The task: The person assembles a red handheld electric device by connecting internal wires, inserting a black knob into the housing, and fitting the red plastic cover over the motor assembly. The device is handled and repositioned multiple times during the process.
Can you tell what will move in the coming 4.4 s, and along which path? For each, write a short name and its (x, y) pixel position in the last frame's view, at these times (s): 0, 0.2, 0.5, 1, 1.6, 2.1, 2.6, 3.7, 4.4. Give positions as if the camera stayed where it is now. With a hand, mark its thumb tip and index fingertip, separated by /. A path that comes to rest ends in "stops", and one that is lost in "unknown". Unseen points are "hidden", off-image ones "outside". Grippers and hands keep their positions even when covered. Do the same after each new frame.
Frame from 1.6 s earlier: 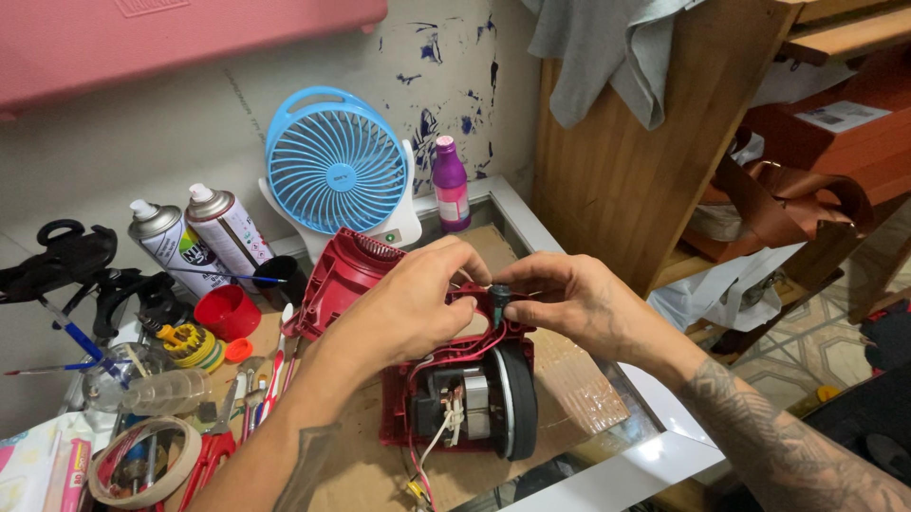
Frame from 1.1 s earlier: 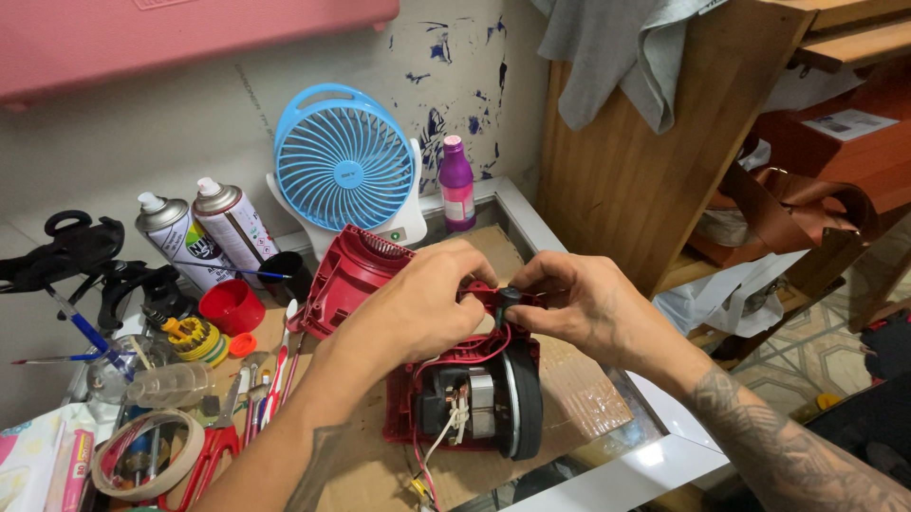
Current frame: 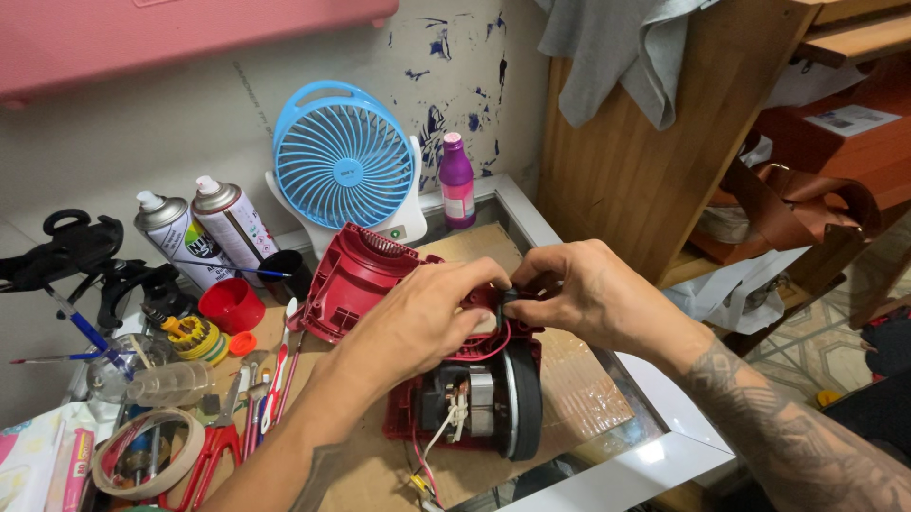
red device housing with motor: (470, 384) (465, 385) (468, 383) (468, 384) (464, 382) (462, 379) (459, 378) (463, 368) (464, 366)
black power cord with wires: (430, 499) (430, 499) (430, 499) (430, 499) (430, 499) (430, 499) (430, 499) (430, 499) outside
left hand: (489, 319)/(500, 282) (485, 311)/(499, 285) (480, 309)/(499, 285) (477, 291)/(480, 265) (382, 317)/(366, 278) (408, 456)/(373, 364) (422, 441)/(375, 364) outside/(399, 455) outside/(461, 500)
right hand: (514, 312)/(515, 301) (512, 311)/(510, 293) (504, 309)/(483, 290) (504, 311)/(491, 296) (501, 311)/(488, 298) (499, 310)/(492, 299) (497, 301)/(490, 292) (500, 292)/(491, 286) (499, 292)/(490, 285)

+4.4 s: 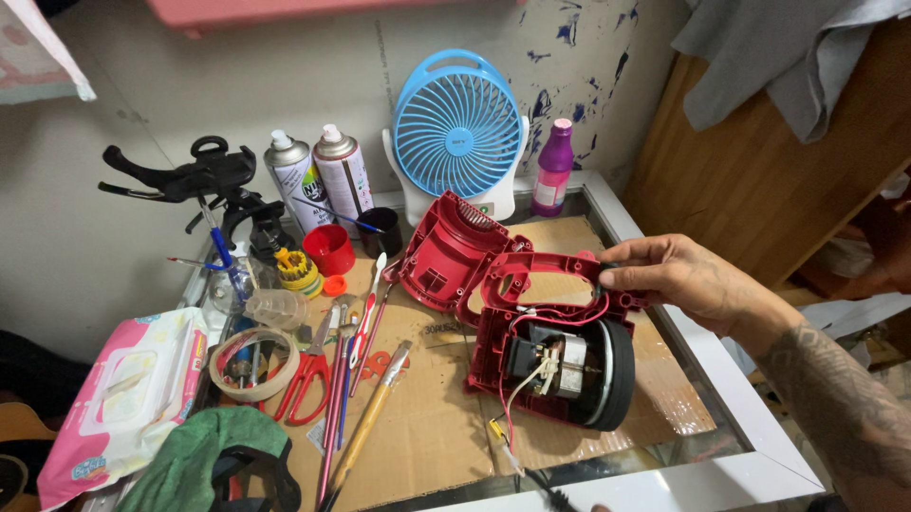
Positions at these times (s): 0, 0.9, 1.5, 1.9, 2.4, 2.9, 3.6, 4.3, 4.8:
black power cord with wires: (555, 499) (464, 414) (458, 390) (504, 386) (562, 353) (579, 380) (562, 408) (574, 379) (567, 367)
left hand: outside/(518, 473) (454, 432)/(472, 398) (441, 397)/(461, 373) (488, 396)/(505, 384) (504, 378)/(508, 362) (510, 411)/(529, 391) (506, 430)/(522, 412) (510, 417)/(527, 400) (498, 414)/(508, 404)

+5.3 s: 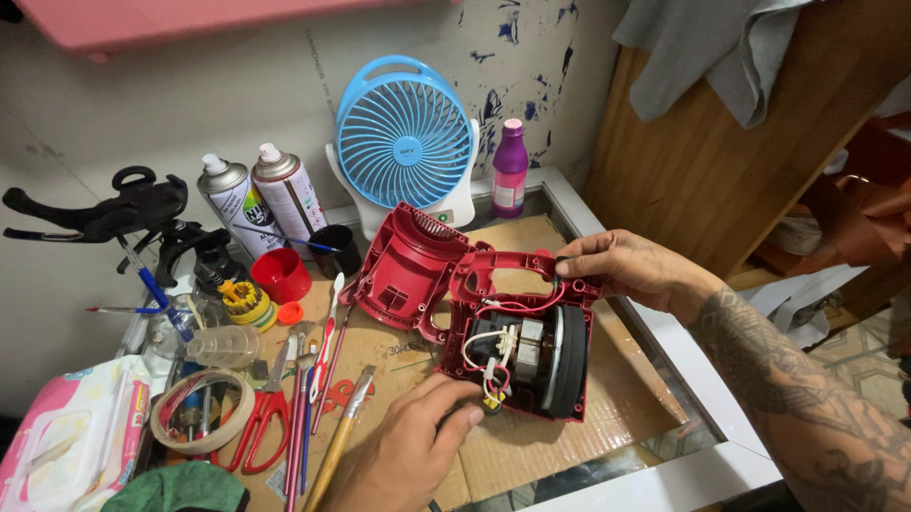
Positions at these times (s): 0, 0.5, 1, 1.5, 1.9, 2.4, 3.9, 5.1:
red device housing with motor: (518, 337) (518, 336) (519, 335) (522, 330) (525, 331) (520, 323) (517, 319) (514, 318)
black switch knob: (561, 263) (558, 263) (551, 260) (547, 261) (549, 265) (537, 253) stops
black power cord with wires: (473, 402) (480, 396) (489, 393) (475, 372) (473, 362) (477, 358) (484, 357) (490, 365)
left hand: (475, 411)/(475, 395) (472, 410)/(477, 390) (498, 402)/(498, 385) (486, 372)/(491, 363) (483, 363)/(488, 352) (485, 360)/(491, 349) (488, 369)/(480, 309) (495, 367)/(526, 340)
right hand: (563, 266)/(555, 269) (561, 265)/(553, 270) (551, 261)/(540, 269) (553, 262)/(544, 270) (557, 263)/(543, 276) (553, 307)/(539, 285) (531, 341)/(527, 323) (541, 372)/(546, 354)

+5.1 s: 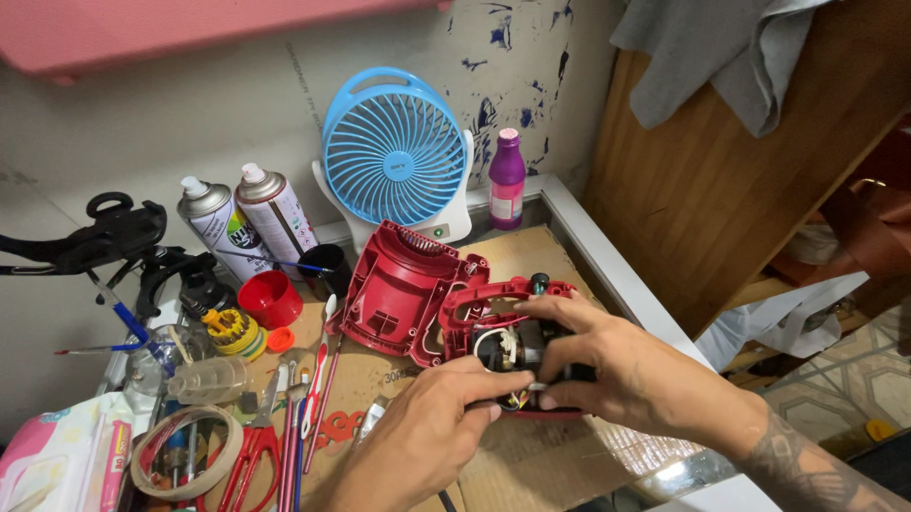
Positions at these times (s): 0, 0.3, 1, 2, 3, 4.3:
black power cord with wires: (491, 402) (491, 399) (492, 410) (498, 442) (501, 441) (506, 404)
left hand: (497, 405)/(529, 373) (496, 414)/(479, 355) (497, 415)/(501, 404) (516, 447)/(496, 432) outside/(503, 499) (500, 425)/(486, 407)
right hand: (546, 408)/(550, 388) (546, 411)/(554, 404) (552, 411)/(534, 390) (532, 455)/(537, 402) (545, 437)/(542, 402) (539, 442)/(534, 372)

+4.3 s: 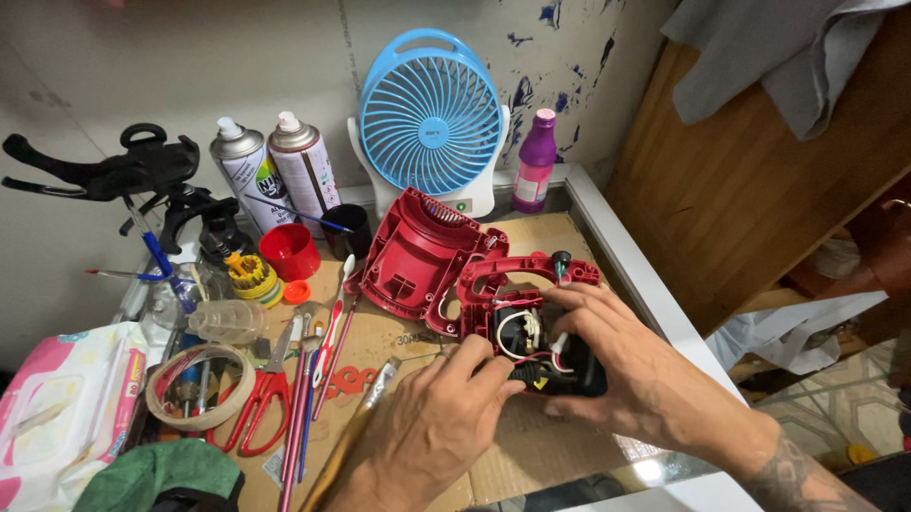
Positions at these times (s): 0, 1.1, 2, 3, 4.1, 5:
black power cord with wires: (525, 375) (521, 383) (518, 387) (517, 381) (502, 343) (489, 357)
left hand: (518, 395)/(504, 376) (508, 394)/(507, 376) (492, 407)/(502, 392) (479, 397)/(492, 388) (491, 356)/(487, 338) (484, 363)/(480, 355)
right hand: (554, 415)/(557, 347) (559, 400)/(546, 345) (559, 403)/(559, 362) (590, 415)/(538, 365) (556, 358)/(550, 315) (541, 357)/(531, 327)

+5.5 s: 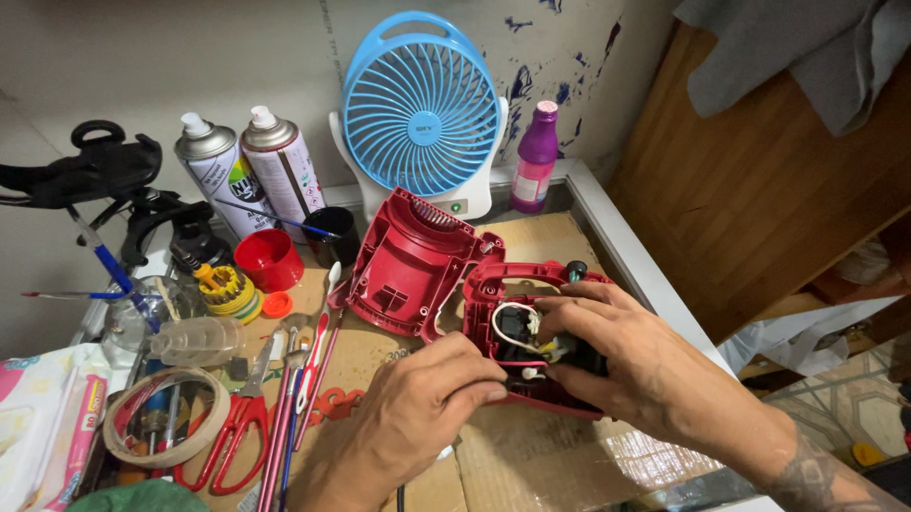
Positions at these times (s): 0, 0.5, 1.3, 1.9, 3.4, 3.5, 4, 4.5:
black power cord with wires: (510, 381) (521, 387) stops
left hand: (498, 392)/(499, 379) (508, 396)/(504, 384) (494, 392)/(508, 379) (476, 401)/(514, 381) (475, 404)/(515, 383) (470, 406)/(513, 385) (461, 432)/(515, 398) (473, 410)/(519, 392)
right hand: (553, 383)/(541, 335) (555, 409)/(545, 344) (551, 400)/(539, 342) (554, 394)/(545, 337) (548, 390)/(549, 339) (551, 391)/(547, 338) (547, 394)/(554, 341) (546, 397)/(559, 344)

